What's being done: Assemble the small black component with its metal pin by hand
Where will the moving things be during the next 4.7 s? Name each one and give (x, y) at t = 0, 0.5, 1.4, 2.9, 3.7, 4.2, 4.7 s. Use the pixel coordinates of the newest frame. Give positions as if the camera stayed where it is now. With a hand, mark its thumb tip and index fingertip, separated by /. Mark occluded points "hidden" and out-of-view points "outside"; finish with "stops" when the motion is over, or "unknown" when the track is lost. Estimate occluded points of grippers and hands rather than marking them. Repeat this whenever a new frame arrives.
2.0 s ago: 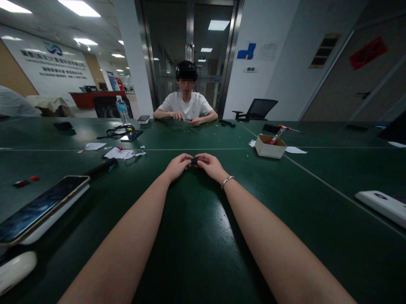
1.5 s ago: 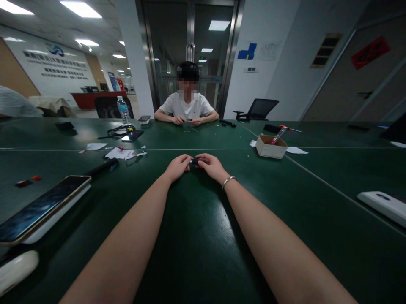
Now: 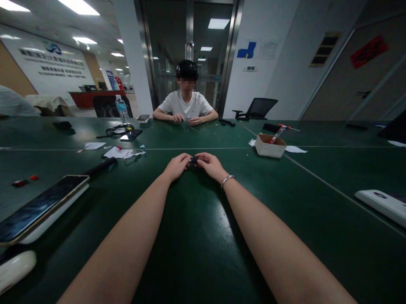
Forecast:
left hand: (189, 158)/(192, 159) (190, 158)/(192, 158) (189, 158)/(191, 156) (187, 153)/(186, 162) (187, 152)/(186, 165) stops

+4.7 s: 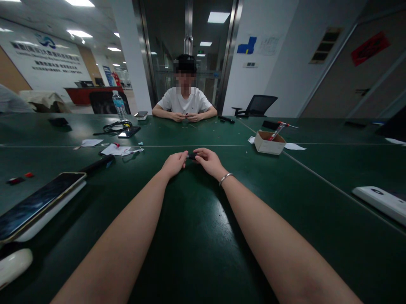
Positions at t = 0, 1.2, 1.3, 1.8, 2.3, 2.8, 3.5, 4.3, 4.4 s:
left hand: (188, 152)/(185, 164) (191, 157)/(189, 157) (191, 159)/(189, 156) (190, 156)/(189, 156) (188, 155)/(191, 156) stops

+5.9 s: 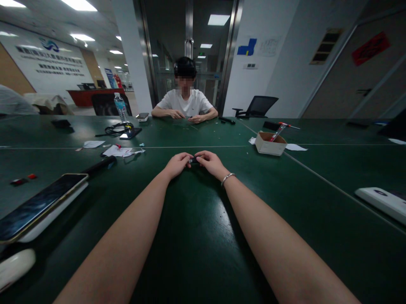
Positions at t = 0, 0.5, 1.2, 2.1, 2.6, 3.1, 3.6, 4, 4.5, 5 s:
right hand: (196, 158)/(195, 156) (196, 158)/(194, 156) (196, 158)/(194, 157) (194, 162)/(197, 145) (194, 158)/(193, 155) (194, 162)/(195, 150) (196, 164)/(196, 149) (195, 166)/(196, 145) (196, 159)/(195, 150) (196, 163)/(196, 149)

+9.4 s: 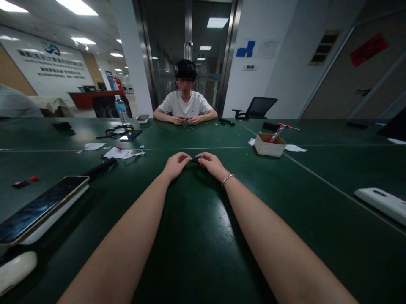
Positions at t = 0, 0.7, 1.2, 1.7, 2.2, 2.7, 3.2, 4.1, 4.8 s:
left hand: (190, 159)/(190, 159) (190, 160)/(191, 158) (191, 161)/(191, 159) (188, 156)/(188, 160) (189, 156)/(187, 162) (188, 156)/(187, 163) (188, 155)/(185, 166) (190, 156)/(189, 155) (188, 157)/(190, 158)

